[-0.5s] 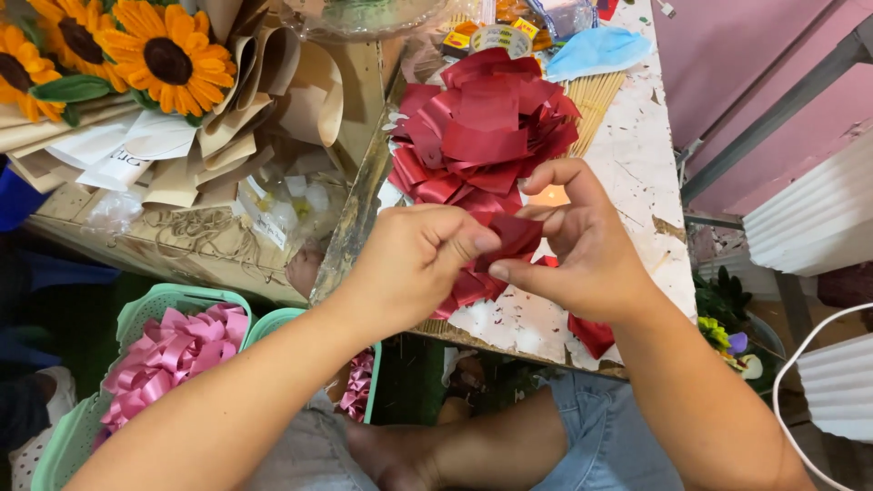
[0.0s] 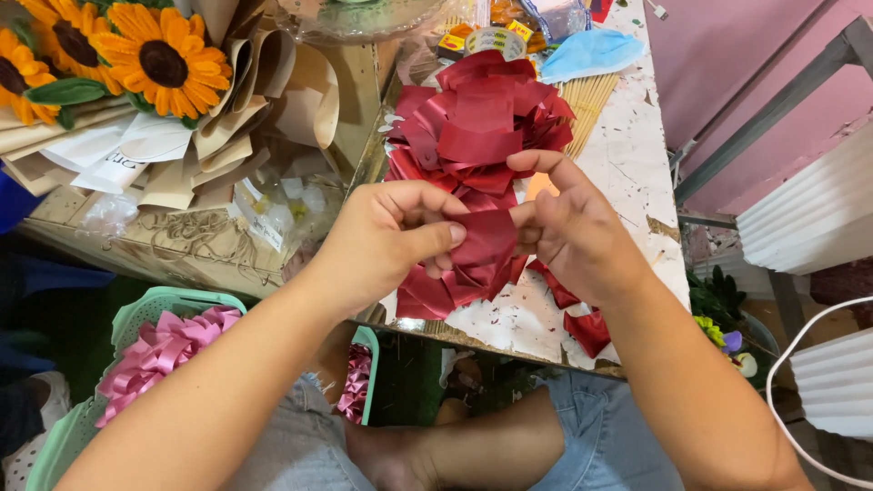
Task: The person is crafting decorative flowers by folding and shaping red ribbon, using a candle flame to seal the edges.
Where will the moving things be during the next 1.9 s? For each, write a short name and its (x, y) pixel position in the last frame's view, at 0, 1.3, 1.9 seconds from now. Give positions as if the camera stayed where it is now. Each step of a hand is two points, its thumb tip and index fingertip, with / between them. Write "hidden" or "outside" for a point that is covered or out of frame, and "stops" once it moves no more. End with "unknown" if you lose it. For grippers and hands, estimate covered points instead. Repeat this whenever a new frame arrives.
small red ribbon piece: (483, 237) (488, 258) (585, 189)
left hand: (458, 236)/(467, 214) (473, 257)/(487, 240) (447, 216)/(443, 165)
right hand: (537, 199)/(518, 166) (489, 258)/(508, 180) (596, 167)/(643, 125)

